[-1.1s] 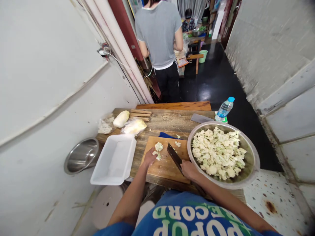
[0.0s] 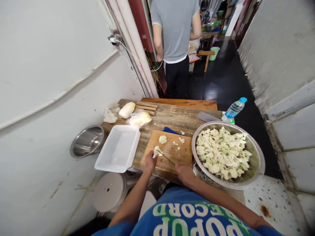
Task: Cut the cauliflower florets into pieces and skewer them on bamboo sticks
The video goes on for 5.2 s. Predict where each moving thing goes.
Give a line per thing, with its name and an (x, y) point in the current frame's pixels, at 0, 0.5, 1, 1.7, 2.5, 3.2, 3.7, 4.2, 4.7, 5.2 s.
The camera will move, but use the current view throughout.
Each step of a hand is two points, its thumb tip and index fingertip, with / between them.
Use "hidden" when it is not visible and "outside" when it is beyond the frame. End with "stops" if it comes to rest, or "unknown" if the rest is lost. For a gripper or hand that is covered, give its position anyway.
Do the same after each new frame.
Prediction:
dark cleaver: (167, 159) (166, 157) (170, 155) (168, 160) (167, 159) (168, 159) (167, 161) (165, 160) (165, 157) (181, 157)
cauliflower floret: (157, 151) (157, 152) (157, 152) (159, 155) (159, 154) (158, 157) (158, 158) (158, 157) (156, 158) (156, 143)
left hand: (157, 155)/(157, 152) (157, 155)/(157, 150) (157, 154)/(154, 150) (157, 158)/(158, 155) (158, 157)/(158, 154) (160, 160)/(157, 157) (160, 160)/(157, 158) (160, 160)/(158, 158) (157, 159)/(155, 156) (156, 146)/(157, 140)
right hand: (179, 170)/(176, 166) (176, 166)/(174, 166) (178, 164)/(179, 165) (177, 169)/(178, 171) (177, 168)/(176, 169) (177, 169)/(178, 170) (178, 170)/(175, 169) (176, 169)/(174, 170) (177, 168)/(176, 168) (189, 168)/(190, 169)

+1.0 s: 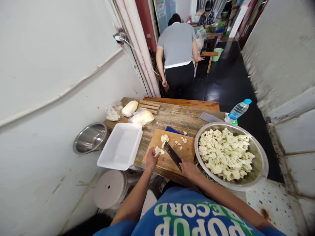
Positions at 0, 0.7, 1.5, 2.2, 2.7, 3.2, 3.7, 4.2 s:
dark cleaver: (172, 154) (170, 159) (169, 158) (170, 158) (169, 160) (168, 159) (167, 156) (183, 157)
cauliflower floret: (159, 151) (161, 154) (161, 153) (160, 156) (160, 157) (160, 156) (158, 157) (158, 142)
left hand: (159, 153)/(156, 148) (159, 157)/(160, 154) (160, 156)/(160, 153) (162, 159)/(159, 156) (162, 159)/(159, 157) (162, 159)/(160, 157) (159, 158)/(157, 155) (158, 145)/(159, 140)
right hand: (181, 163)/(181, 165) (179, 169)/(180, 170) (179, 168)/(178, 169) (180, 169)/(180, 169) (180, 170)/(177, 169) (178, 168)/(176, 169) (179, 167)/(178, 167) (191, 168)/(191, 169)

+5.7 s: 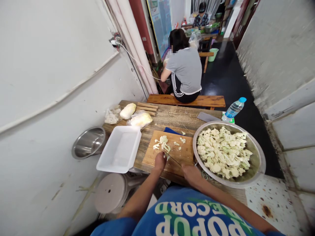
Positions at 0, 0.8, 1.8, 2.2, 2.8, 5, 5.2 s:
dark cleaver: (173, 159) (181, 155) (174, 157) (185, 155) (185, 156) (201, 160) (192, 158)
cauliflower floret: (163, 139) (163, 139) (163, 139) (163, 139) (163, 139) (171, 148) (172, 150)
left hand: (164, 156)/(166, 156) (165, 147)/(167, 145) (167, 154)/(167, 153) (164, 153)/(165, 147) (175, 153)/(175, 149) (171, 151)/(175, 147) (170, 157)/(171, 151)
right hand: (185, 170)/(183, 169) (188, 166)/(189, 168) (183, 164)/(182, 165) (192, 168)/(192, 169) (192, 167)/(192, 168) (210, 174)/(207, 173) (201, 172)/(201, 174)

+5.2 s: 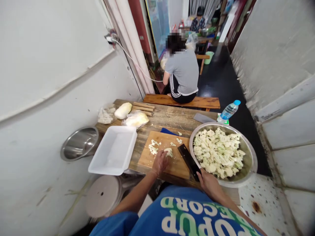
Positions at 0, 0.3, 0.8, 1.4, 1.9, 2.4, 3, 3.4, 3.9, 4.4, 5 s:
dark cleaver: (188, 159) (181, 163) (177, 160) (179, 160) (174, 160) (175, 156) (173, 160) (170, 161) (175, 160) (172, 164) (171, 163)
cauliflower floret: (168, 152) (168, 153) (166, 152) (165, 153) (163, 156) (159, 157) stops
left hand: (166, 159)/(167, 152) (167, 157)/(167, 150) (165, 154)/(166, 150) (163, 156)/(162, 154) (161, 159)/(161, 155) (158, 160)/(156, 156) (162, 162)/(161, 160) (162, 163)/(162, 161) (159, 161)/(159, 156) stops
right hand: (198, 173)/(197, 175) (192, 176)/(192, 176) (186, 169)/(186, 171) (186, 167)/(186, 170) (183, 170)/(184, 172) (183, 166)/(183, 168) (182, 172)/(182, 173) (182, 174)/(180, 173) (184, 171)/(184, 172) (183, 174)/(183, 175) (181, 174)/(181, 174)

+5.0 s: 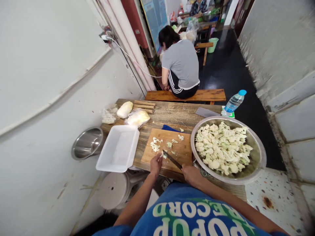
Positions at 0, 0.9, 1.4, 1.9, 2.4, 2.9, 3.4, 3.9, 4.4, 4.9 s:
dark cleaver: (172, 159) (176, 158) (171, 156) (176, 150) (187, 146) (193, 148) (203, 152) (256, 166) (262, 172) (256, 172)
cauliflower floret: (163, 155) (160, 153) (160, 155) (158, 149) hidden hidden hidden hidden hidden hidden
handful of cut cauliflower pieces: (156, 144) (156, 144) (156, 144) (156, 144) (159, 145) (167, 143) (168, 143) (205, 131) hidden hidden
left hand: (161, 157)/(162, 154) (158, 156)/(158, 153) (159, 155)/(159, 153) (157, 153)/(154, 151) (161, 151)/(157, 139) (166, 152)/(170, 138) (168, 145)/(169, 141) (206, 135)/(207, 128) (198, 137)/(199, 138) (201, 142)/(198, 138)
right hand: (183, 169)/(183, 170) (184, 166)/(184, 167) (180, 165)/(180, 166) (184, 160)/(185, 161) (193, 157)/(193, 158) (199, 159)/(199, 160) (209, 165)/(206, 167) (256, 179)/(250, 182) (262, 186)/(256, 189) (258, 185)/(254, 190)

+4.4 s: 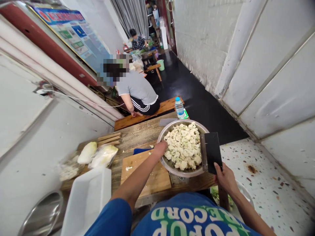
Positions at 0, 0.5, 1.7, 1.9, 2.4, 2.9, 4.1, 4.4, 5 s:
dark cleaver: (211, 152) (208, 154) (177, 157) (160, 167) (148, 180) (151, 176) (154, 180) (152, 180) (154, 178)
cauliflower floret: hidden (166, 146) (133, 171) (134, 176) (133, 181) (139, 178) (145, 176) (144, 177) (141, 185)
left hand: (164, 146)/(166, 146) (165, 150)/(163, 148) (135, 170)/(133, 167) (135, 180)/(135, 178) (134, 185)/(134, 182) (138, 180)/(136, 179) (143, 181)/(143, 177) (144, 181)/(144, 178) (140, 190)/(139, 180)
right hand: (214, 163)/(214, 168) (211, 165)/(212, 170) (183, 168)/(185, 172) (168, 174)/(170, 177) (158, 185)/(161, 185) (160, 182)/(164, 182) (164, 186)/(167, 186) (163, 186)/(163, 187) (164, 183)/(167, 184)

